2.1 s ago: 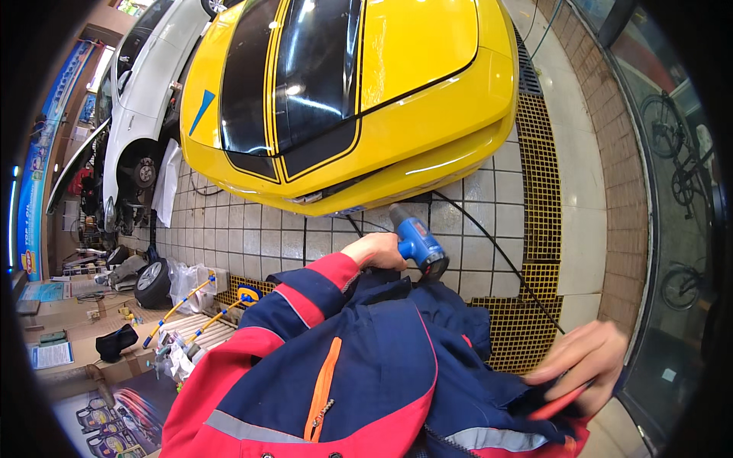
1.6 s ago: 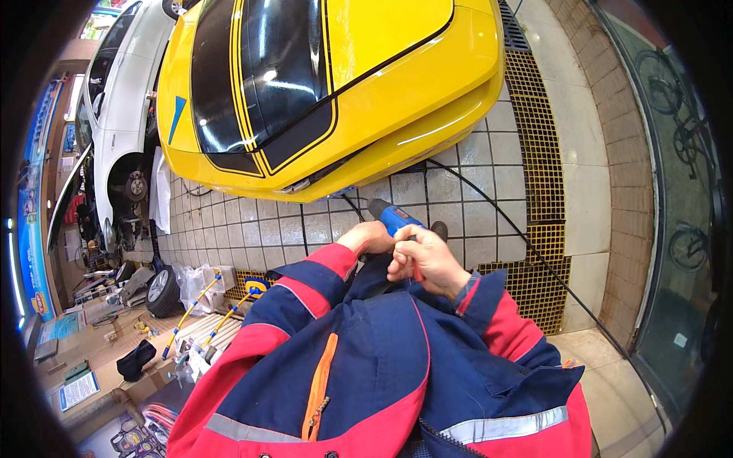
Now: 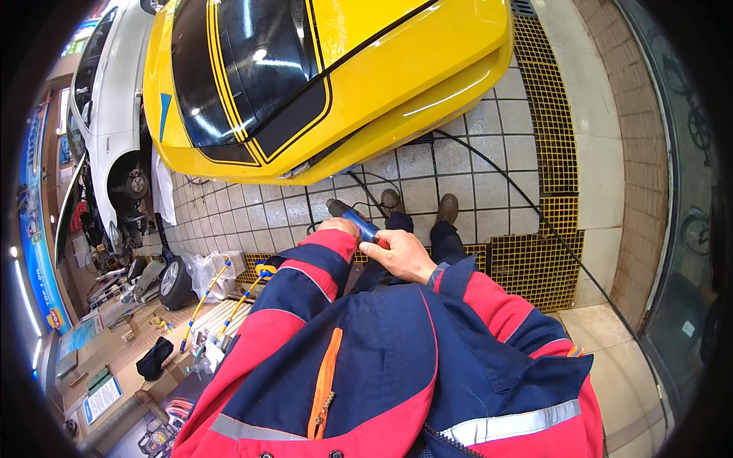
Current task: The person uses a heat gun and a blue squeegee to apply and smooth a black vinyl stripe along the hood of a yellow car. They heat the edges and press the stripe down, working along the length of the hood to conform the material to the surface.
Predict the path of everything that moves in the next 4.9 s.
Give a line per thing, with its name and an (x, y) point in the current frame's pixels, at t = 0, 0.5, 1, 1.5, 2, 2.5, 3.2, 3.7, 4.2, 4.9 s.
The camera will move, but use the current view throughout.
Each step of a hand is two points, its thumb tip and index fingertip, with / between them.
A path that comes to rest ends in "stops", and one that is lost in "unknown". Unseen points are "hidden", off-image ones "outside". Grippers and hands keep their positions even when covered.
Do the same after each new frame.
blue heat gun: (360, 223) (361, 218) (361, 215) (363, 219) (366, 224) (366, 232) (328, 227) (322, 215) (323, 231) (332, 216)
red utility knife: (376, 240) (366, 239) (366, 237) (370, 229) (474, 230) hidden hidden (318, 434) hidden hidden
right hand: (364, 247)/(379, 253) (364, 246)/(372, 252) (361, 243)/(369, 247) (360, 243)/(356, 236) (459, 236)/(470, 237) (496, 241)/(496, 255) (454, 234)/(463, 235) (295, 442)/(296, 424) outside outside

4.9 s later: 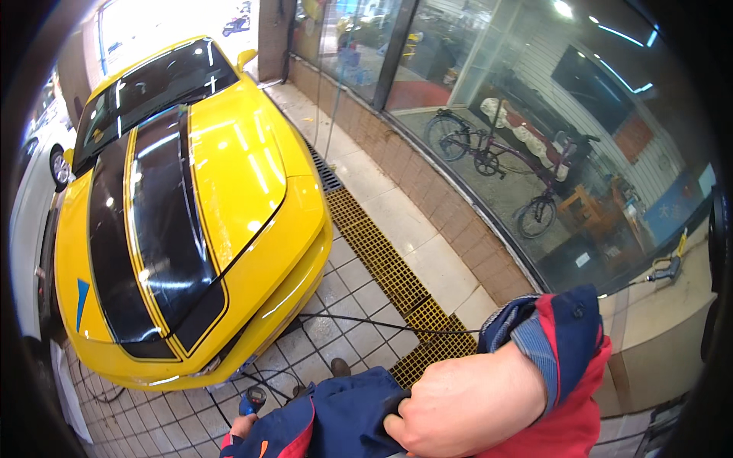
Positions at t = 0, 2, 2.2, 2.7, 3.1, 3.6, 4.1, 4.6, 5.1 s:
blue heat gun: (251, 402) (221, 329) (214, 332) (207, 340) (207, 343) (217, 343) (234, 350) (220, 352) (217, 334)
left hand: (259, 424)/(258, 420) (169, 340)/(170, 339) (166, 329)/(166, 327) (166, 332)/(164, 326) (167, 333)/(168, 315) (171, 339)/(176, 316) (99, 326)/(90, 323) (87, 317)/(81, 306) (92, 327)/(85, 321)
right hand: (434, 453)/(436, 430) (215, 352)/(220, 350) (207, 354)/(212, 355) (200, 362)/(205, 357) (199, 364)/(205, 362) (207, 363)/(211, 360) (229, 379)/(226, 376) (212, 374)/(220, 373) (207, 355)/(216, 354)

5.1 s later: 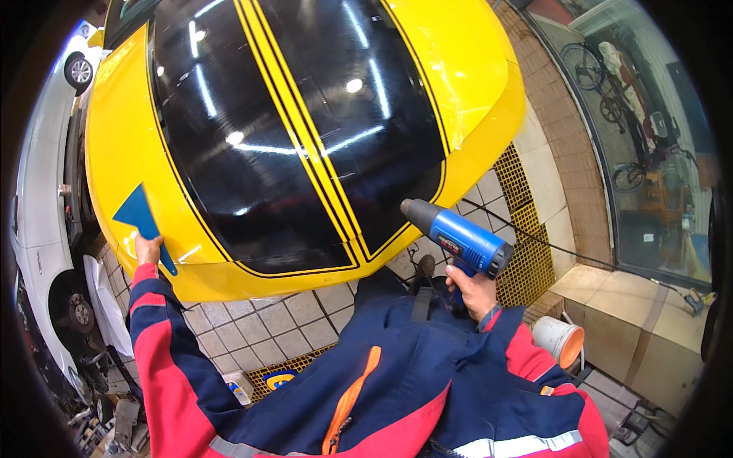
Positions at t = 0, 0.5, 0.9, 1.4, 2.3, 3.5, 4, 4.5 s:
blue heat gun: (462, 238) (460, 229) (455, 226) (457, 230) (444, 246) (444, 236) (424, 242) (424, 244)
blue triangular squeegee: (142, 223) (226, 232) (393, 253) (446, 270) (400, 173) (408, 168) (372, 178) (375, 188)
left hand: (160, 236)/(146, 231) (202, 247)/(210, 224) (352, 245)/(347, 238) (402, 276)/(400, 273) (396, 170)/(394, 149) (404, 168)/(409, 151) (370, 173)/(367, 157) (369, 197)/(359, 192)
right hand: (448, 268)/(451, 264) (447, 256)/(449, 250) (449, 253)/(447, 253) (450, 256)/(449, 252) (431, 265)/(428, 261) (428, 254)/(424, 252) (412, 264)/(414, 254) (410, 266)/(410, 259)

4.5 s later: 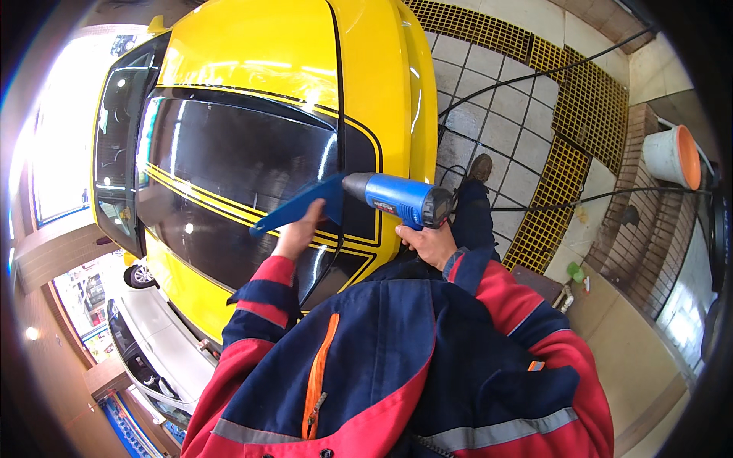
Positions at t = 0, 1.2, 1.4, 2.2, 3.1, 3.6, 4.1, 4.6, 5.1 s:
blue heat gun: (400, 198) (403, 212) (405, 215) (395, 223) (403, 208) (405, 199) (400, 208) (406, 217) (394, 226)
blue triangular squeegee: (307, 205) (320, 218) (288, 220) (301, 225) (307, 205) (293, 201) (296, 210) (290, 220) (290, 233)
left hand: (324, 206)/(322, 205) (335, 216)/(333, 208) (294, 215)/(297, 211) (314, 225)/(313, 219) (317, 199)/(318, 197) (300, 194)/(300, 191) (301, 207)/(303, 203) (298, 217)/(299, 213) (297, 229)/(296, 228)
right hand: (399, 230)/(402, 220) (406, 241)/(409, 234) (405, 247)/(407, 234) (400, 250)/(402, 231) (402, 237)/(404, 224) (403, 227)/(406, 216) (402, 240)/(402, 226) (407, 245)/(409, 237) (400, 256)/(402, 231)

